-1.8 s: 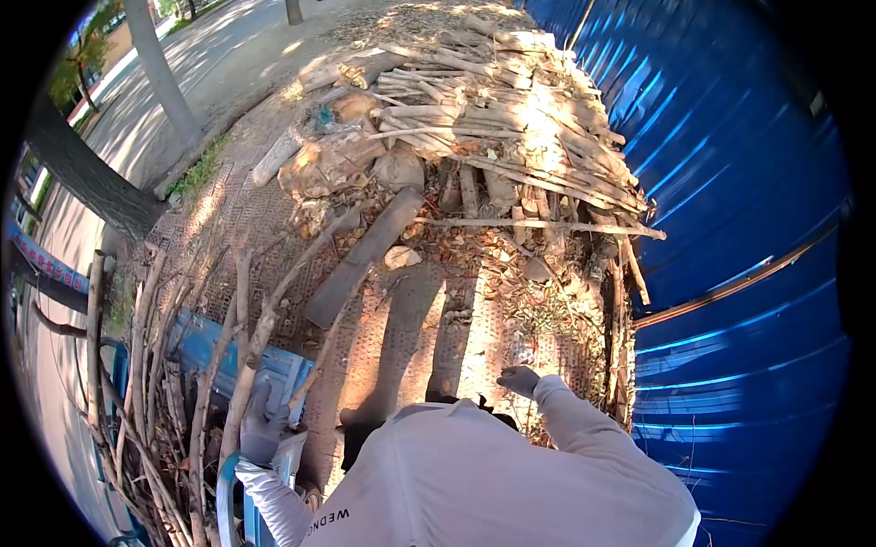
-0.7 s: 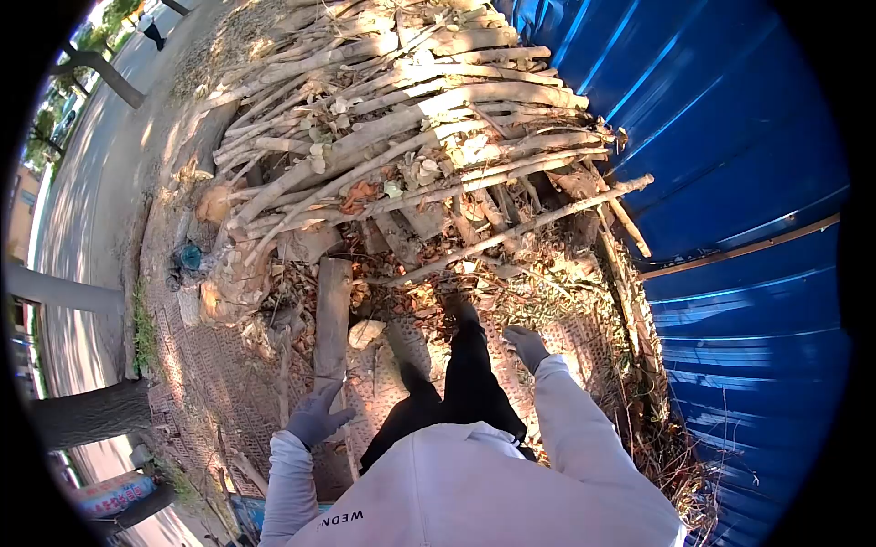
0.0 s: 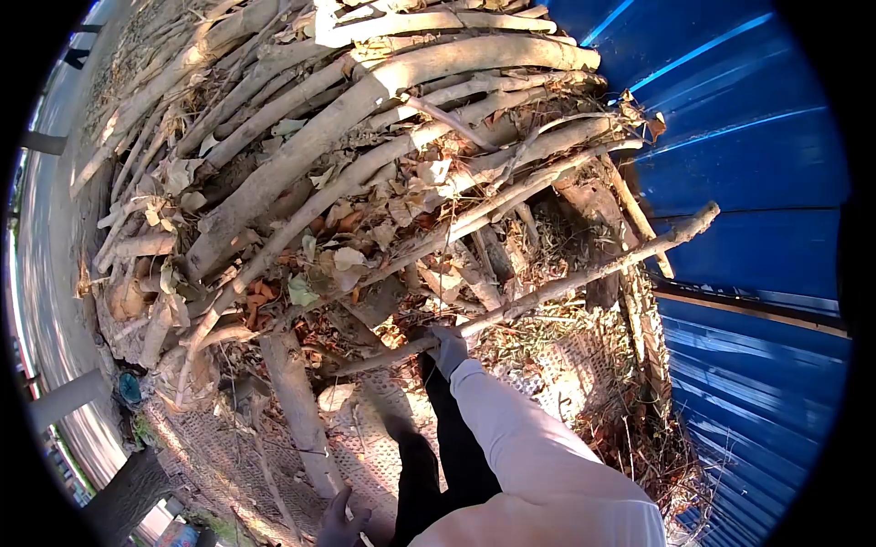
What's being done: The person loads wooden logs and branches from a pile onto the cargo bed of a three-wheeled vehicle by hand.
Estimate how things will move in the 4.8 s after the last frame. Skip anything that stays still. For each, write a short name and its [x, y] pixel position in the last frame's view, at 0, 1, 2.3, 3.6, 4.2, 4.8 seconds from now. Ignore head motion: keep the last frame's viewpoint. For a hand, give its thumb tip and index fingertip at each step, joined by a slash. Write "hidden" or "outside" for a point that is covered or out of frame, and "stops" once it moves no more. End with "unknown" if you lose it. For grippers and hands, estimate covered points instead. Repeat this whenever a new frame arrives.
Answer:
bundle of thin branches: [527, 301] [407, 387] [387, 265] [422, 282] [459, 320] outside
left hand: [365, 515]/[351, 490] [299, 451]/[275, 420] [307, 254]/[276, 237] [370, 364]/[347, 323] [414, 420]/[383, 392] outside
right hand: [429, 331]/[429, 331] [400, 368]/[394, 367] [414, 258]/[403, 257] [463, 289]/[423, 277] [481, 328]/[437, 313] outside

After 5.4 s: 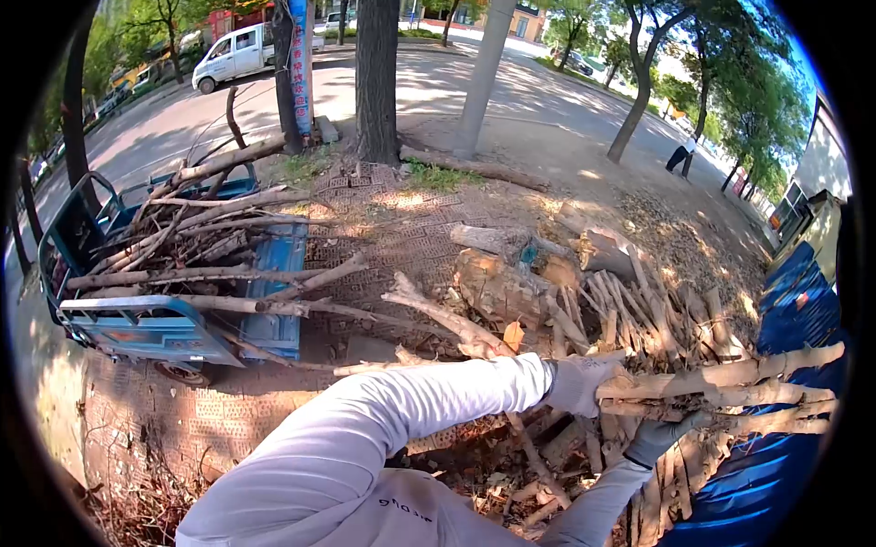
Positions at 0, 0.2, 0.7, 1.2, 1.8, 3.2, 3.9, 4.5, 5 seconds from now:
bundle of thin branches: [643, 391] [645, 383] [513, 303] [281, 180] [149, 171] hidden hidden hidden hidden
pair of long rough logs: hidden hidden hidden hidden hidden [538, 465] [538, 465] [538, 465] [539, 483]
left hand: [598, 412]/[621, 373] [582, 415]/[603, 382] [469, 372]/[463, 332] [287, 281]/[269, 253] [180, 166]/[171, 179] [288, 362]/[297, 354] [367, 394]/[368, 394] [533, 395]/[534, 386] [572, 417]/[583, 407]
right hand: [666, 402]/[701, 403] [670, 387]/[695, 371] [557, 283]/[533, 272] [297, 178]/[295, 177] [138, 161]/[144, 150] [376, 521]/[384, 529] outside [535, 495]/[533, 492] [555, 484]/[556, 483]

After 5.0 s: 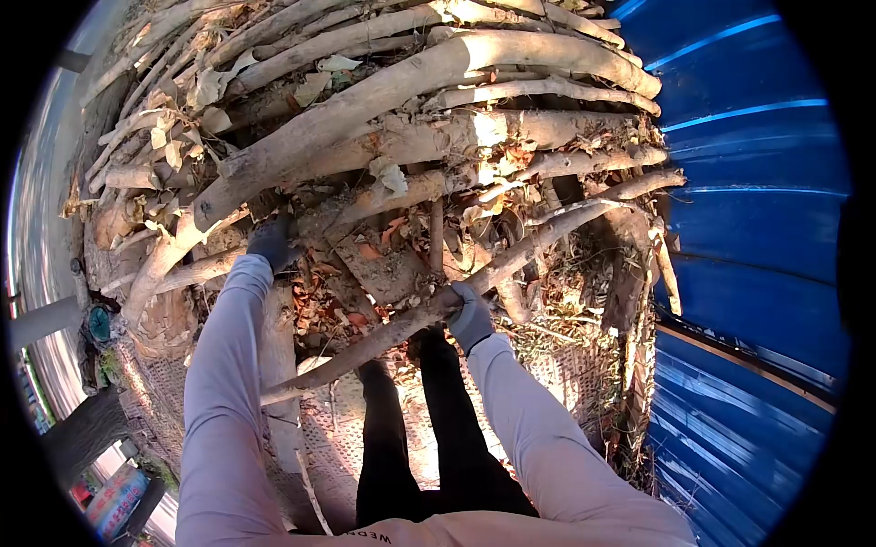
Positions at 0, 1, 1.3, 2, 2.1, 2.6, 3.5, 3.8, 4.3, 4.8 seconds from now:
pair of long rough logs: [445, 294] [437, 311] [438, 389] outside outside outside outside outside outside outside
left hand: [303, 254]/[286, 215] [327, 469]/[299, 421] outside/[249, 543] outside outside outside outside outside outside outside
right hand: [454, 290]/[451, 281] [543, 298]/[494, 270] [516, 413]/[447, 398] unknown

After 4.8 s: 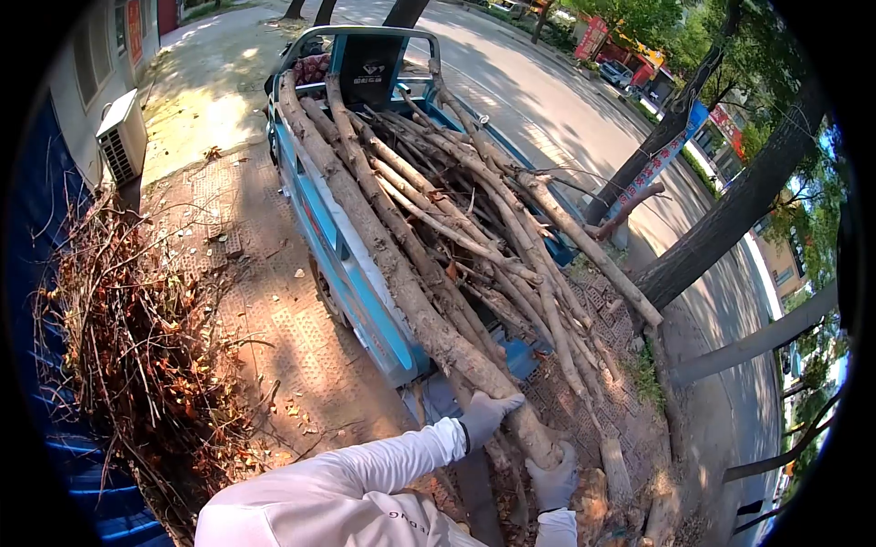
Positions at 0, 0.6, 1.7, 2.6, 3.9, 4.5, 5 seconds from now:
pair of long rough logs: [404, 287] [536, 211] hidden hidden hidden hidden hidden
left hand: [521, 394]/[505, 398] [595, 264]/[586, 248] [544, 542]/[559, 526] outside outside outside outside
right hand: [532, 460]/[565, 441] [625, 402]/[664, 350] outside outside outside outside unknown

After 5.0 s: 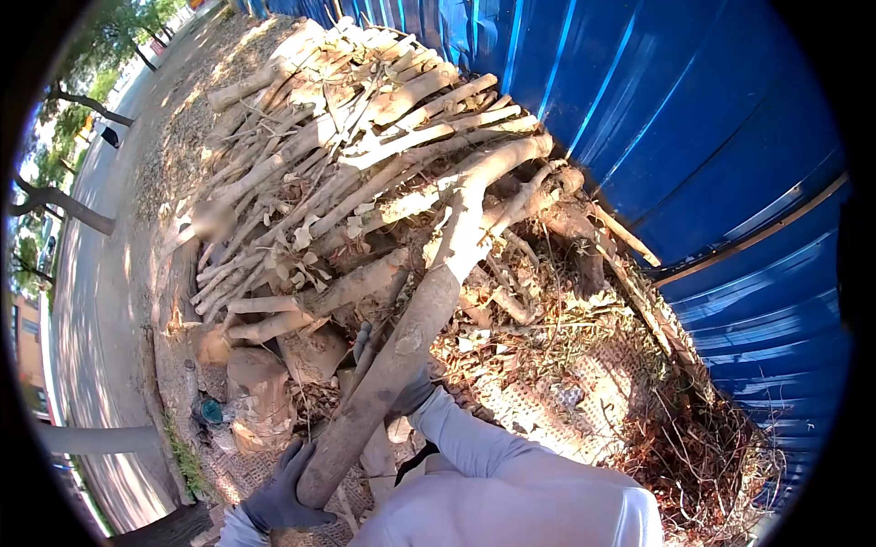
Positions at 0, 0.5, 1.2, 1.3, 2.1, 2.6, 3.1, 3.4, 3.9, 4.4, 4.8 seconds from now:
thick curved log with thin branches: [418, 325] [457, 360] [531, 360] [536, 367] [500, 490] outside outside outside outside outside outside
left hand: [338, 521]/[310, 443] [437, 546]/[425, 510] outside/[489, 524] outside/[475, 543] outside [636, 523]/outside [633, 525]/outside outside outside outside outside
right hand: [404, 330]/[377, 326] [502, 355]/[447, 362] [536, 290]/[499, 300] [538, 303]/[496, 319] [472, 463]/[417, 478] outside unknown

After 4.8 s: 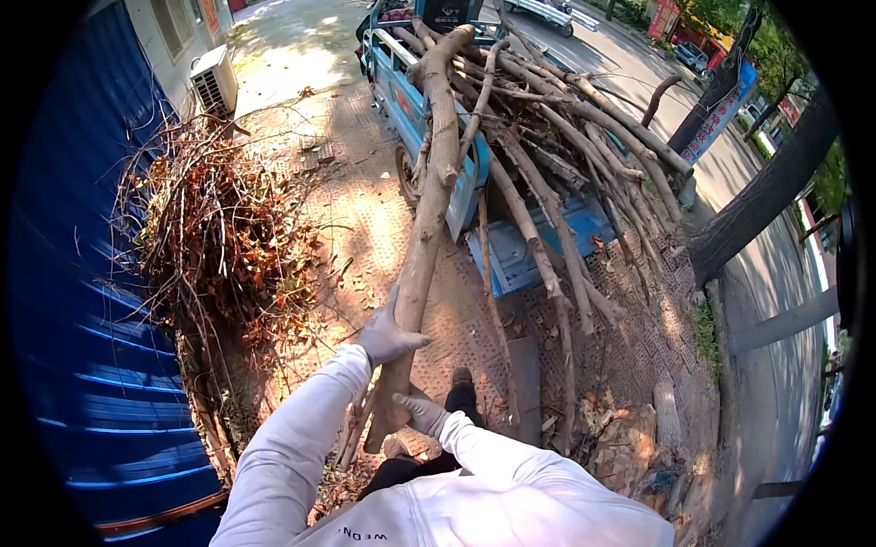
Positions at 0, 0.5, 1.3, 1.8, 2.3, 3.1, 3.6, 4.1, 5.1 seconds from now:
thick curved log with thin branches: [431, 212] [456, 238] [603, 147] [620, 128] [620, 128] [620, 128] [620, 128] hidden hidden
left hand: [427, 341]/[393, 289] [438, 355]/[428, 328] [653, 161]/[639, 168] [654, 171]/[660, 162] [576, 221]/[576, 218] [587, 392]/[613, 392] [522, 481]/[541, 476] outside outside
right hand: [395, 395]/[383, 386] [432, 393]/[425, 388] [707, 213]/[689, 207] [741, 183]/[736, 183] [544, 477]/[539, 481] [436, 516]/[439, 514] [313, 498]/[318, 499] [324, 511]/[324, 512] [360, 546]/[356, 538]

